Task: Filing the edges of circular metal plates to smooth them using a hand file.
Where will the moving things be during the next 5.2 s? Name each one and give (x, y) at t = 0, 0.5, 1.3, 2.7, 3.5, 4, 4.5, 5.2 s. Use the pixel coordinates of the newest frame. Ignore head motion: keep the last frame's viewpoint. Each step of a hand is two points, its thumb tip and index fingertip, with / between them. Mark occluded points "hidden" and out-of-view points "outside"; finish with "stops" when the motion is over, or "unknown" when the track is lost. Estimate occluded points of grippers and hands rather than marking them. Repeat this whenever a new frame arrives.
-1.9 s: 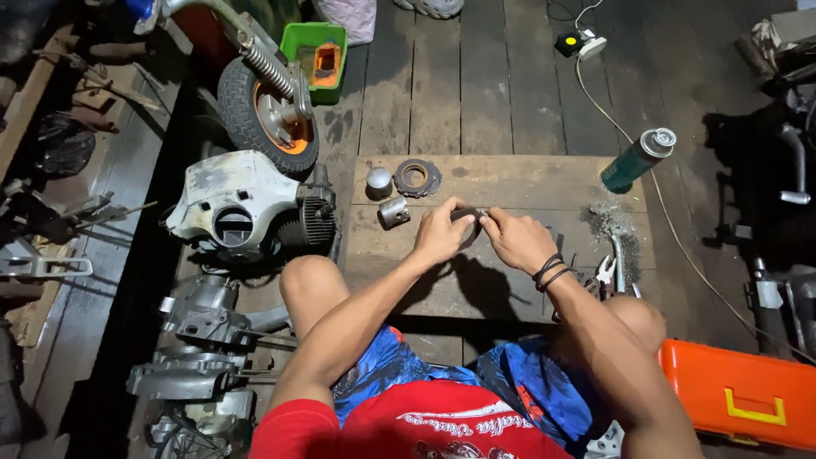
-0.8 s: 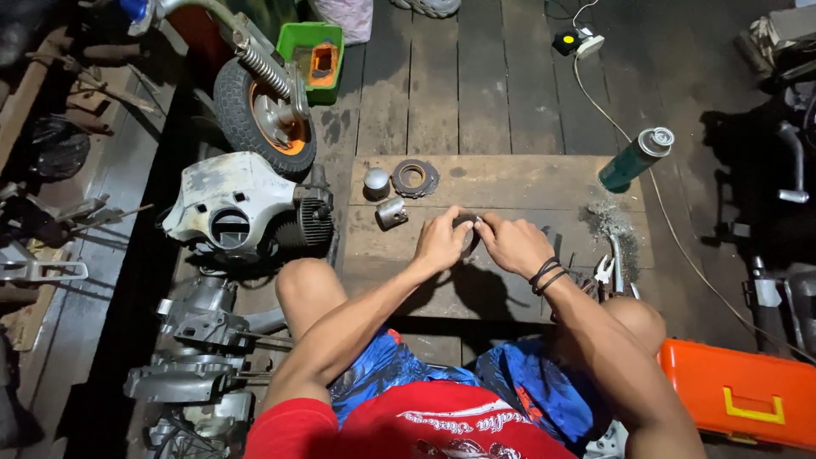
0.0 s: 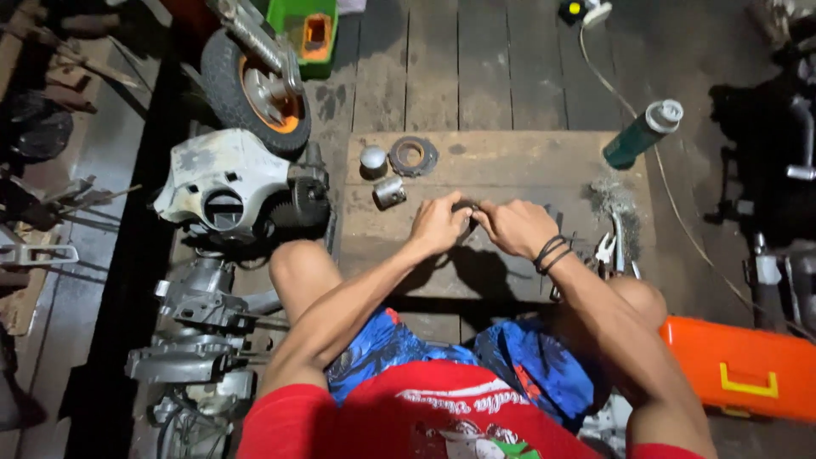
dark ring-shaped metal clutch plate: (465, 219) (463, 205) (463, 211) (461, 223) (441, 197) (440, 205) (430, 185) (433, 185)
flat metal hand file: (476, 210) (480, 197) (476, 203) (471, 220) (506, 182) (493, 184) (497, 213) (508, 174)
left hand: (466, 213)/(466, 207) (466, 197)/(468, 188) (467, 209)/(472, 200) (463, 219)/(460, 211) (437, 172)/(436, 168) (446, 190)/(442, 180) (431, 173)/(430, 160) (436, 172)/(435, 164)
right hand: (483, 214)/(484, 210) (488, 201)/(492, 202) (486, 211)/(489, 210) (473, 231)/(490, 229) (503, 198)/(518, 191) (492, 193)/(501, 186) (489, 194)/(485, 168) (506, 170)/(505, 152)

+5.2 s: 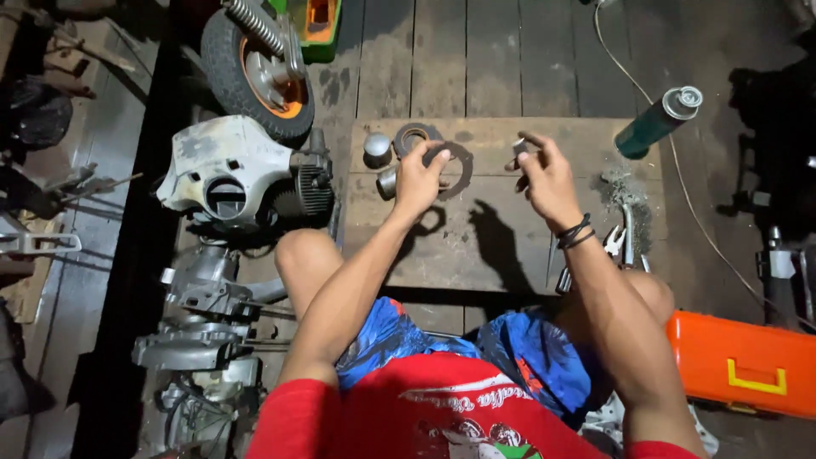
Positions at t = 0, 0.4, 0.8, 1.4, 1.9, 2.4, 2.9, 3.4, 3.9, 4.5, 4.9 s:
dark ring-shaped metal clutch plate: (447, 170) (461, 181) (467, 190) (465, 197) (430, 195) (439, 226) (451, 220) (478, 179) (481, 181) (490, 199) (482, 185)
flat metal hand file: (525, 159) (489, 189) (479, 175) (480, 183) (514, 204) (482, 221) (514, 219) (536, 143) (498, 165) (498, 168) (504, 172)
left hand: (451, 156)/(449, 148) (452, 162)/(459, 163) (463, 173)/(469, 174) (464, 183)/(468, 181) (434, 176)/(431, 174) (443, 228)/(446, 218) (453, 222)/(457, 212) (474, 167)/(472, 150) (480, 175)/(488, 163) (489, 191)/(492, 178) (482, 173)/(481, 162)
right hand: (523, 154)/(523, 136) (492, 178)/(486, 152) (484, 178)/(478, 166) (481, 189)/(475, 171) (517, 220)/(526, 209) (488, 236)/(495, 229) (523, 232)/(526, 229) (536, 150)/(527, 132) (507, 173)/(501, 158) (504, 175)/(498, 154) (512, 177)/(505, 161)

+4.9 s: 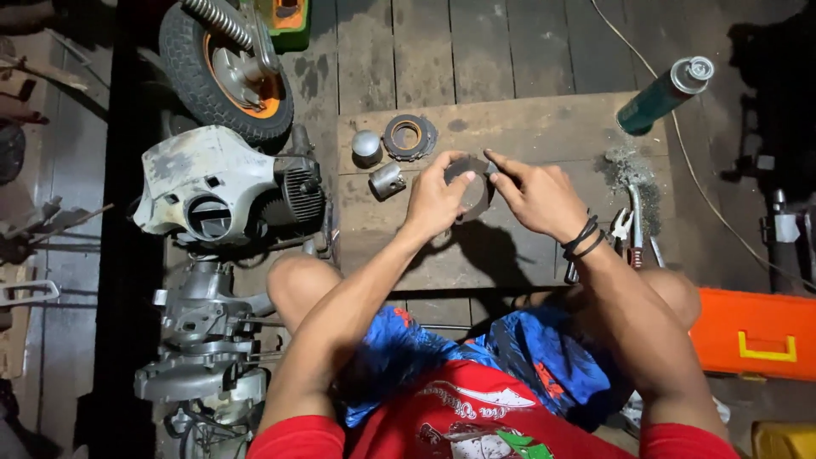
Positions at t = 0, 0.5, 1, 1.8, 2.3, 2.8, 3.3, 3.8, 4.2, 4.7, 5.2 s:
dark ring-shaped metal clutch plate: (469, 185) (470, 189) (471, 193) (449, 171) stops
flat metal hand file: (492, 171) (490, 170) (484, 170) (490, 168) (477, 169) stops
left hand: (469, 173)/(467, 160) (472, 178)/(468, 171) (476, 182)/(474, 173) (446, 148)/(441, 139) (450, 152)/(448, 148) (451, 154)/(450, 150) (449, 159)/(448, 152) stops
right hand: (501, 176)/(492, 158) (498, 177)/(491, 159) (493, 176)/(485, 158) (487, 175)/(492, 160) (477, 175)/(477, 162) (474, 174)/(472, 162) (482, 179)/(477, 168) (478, 176)/(475, 165) stops

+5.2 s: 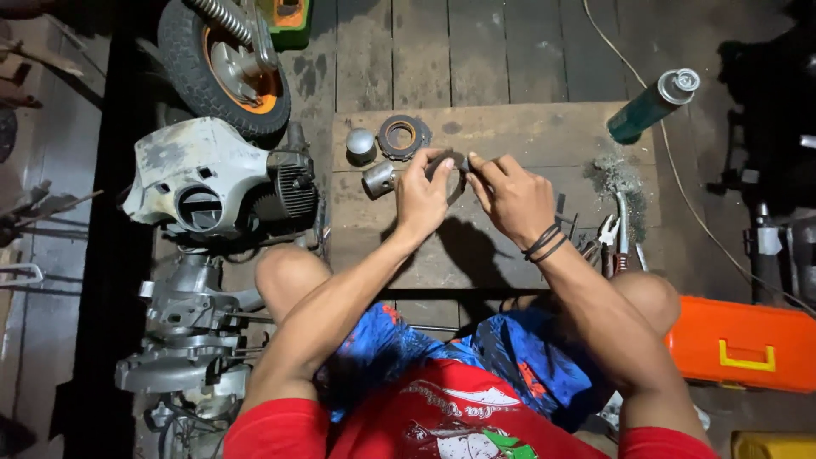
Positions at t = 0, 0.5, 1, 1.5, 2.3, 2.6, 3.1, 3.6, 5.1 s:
dark ring-shaped metal clutch plate: (447, 176) (450, 197) (441, 195) (445, 215) (426, 181) (430, 182) (443, 180) (439, 182) (453, 208)
flat metal hand file: (472, 170) (484, 177) (520, 209) (506, 207) (514, 188) (501, 171) (472, 181) (468, 179) (468, 192)
left hand: (451, 162)/(451, 154) (459, 184)/(447, 173) (445, 198)/(440, 192) (447, 220)/(441, 211) (420, 161)/(423, 160) (411, 156)/(418, 157) (440, 158)/(436, 155) (439, 162)/(437, 161) (452, 201)/(457, 189)
right hand: (472, 174)/(472, 162) (483, 183)/(487, 173) (521, 219)/(516, 206) (506, 218)/(507, 207) (505, 198)/(518, 185) (495, 180)/(505, 178) (479, 185)/(473, 176) (475, 182)/(472, 164) (476, 198)/(473, 172)

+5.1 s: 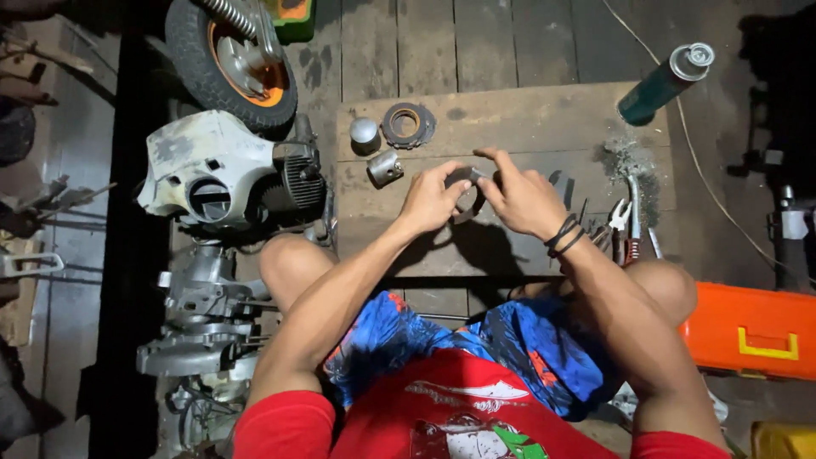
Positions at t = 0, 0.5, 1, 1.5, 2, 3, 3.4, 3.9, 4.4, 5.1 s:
dark ring-shaped metal clutch plate: (465, 195) (466, 196) (425, 145) (443, 161) (445, 169) (456, 190) stops
flat metal hand file: (481, 177) (483, 179) (531, 168) (488, 158) (480, 166) (478, 175) stops
left hand: (464, 187)/(470, 174) (464, 189)/(467, 174) (419, 132)/(418, 116) (442, 143)/(441, 132) (456, 153)/(448, 148) (459, 177)/(460, 165) (458, 177)/(459, 163) (457, 178)/(458, 163) (459, 181)/(461, 167) (455, 176)/(458, 162)
right hand: (490, 183)/(486, 156) (490, 184)/(488, 160) (534, 177)/(541, 165) (489, 170)/(488, 148) (480, 177)/(478, 161) (481, 182)/(485, 174) stops

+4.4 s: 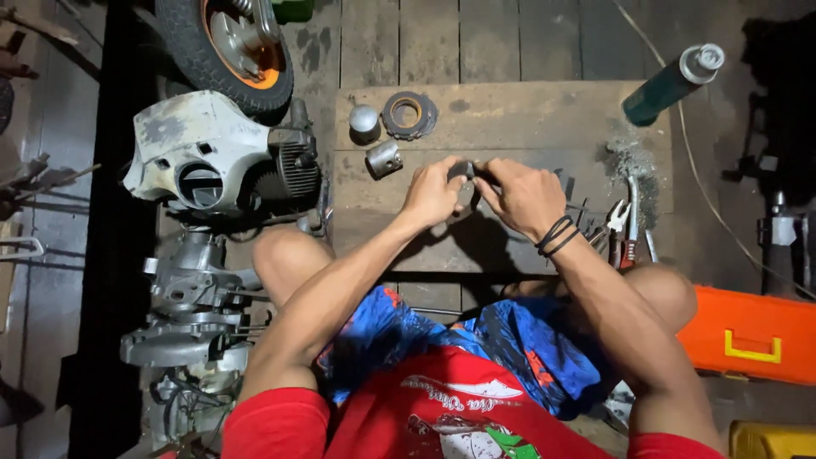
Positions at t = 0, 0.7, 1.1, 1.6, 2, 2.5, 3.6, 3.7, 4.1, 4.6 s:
dark ring-shaped metal clutch plate: (460, 189) (459, 184) (459, 186) (449, 170) (455, 177) (541, 198) (407, 168) stops
flat metal hand file: (486, 176) (488, 175) (486, 178) (556, 155) (605, 182) (632, 207) (616, 212) stops
small dark wire brush: (565, 186) (565, 186) (565, 186) (565, 186) (565, 186) (565, 186) (485, 205) (453, 248) (517, 190) (487, 203)
left hand: (461, 182)/(463, 166) (458, 176)/(461, 161) (457, 178)/(461, 165) (450, 163)/(455, 142) (466, 169)/(467, 158) (531, 185)/(530, 180) (395, 165)/(396, 153) stops
right hand: (481, 183)/(490, 177) (484, 181)/(493, 175) (483, 185)/(491, 178) (560, 165)/(563, 144) (603, 189)/(607, 174) (628, 204)/(634, 197) (505, 234)/(516, 223) (476, 257)/(484, 247) (535, 215)/(551, 206) (513, 227)/(520, 223)

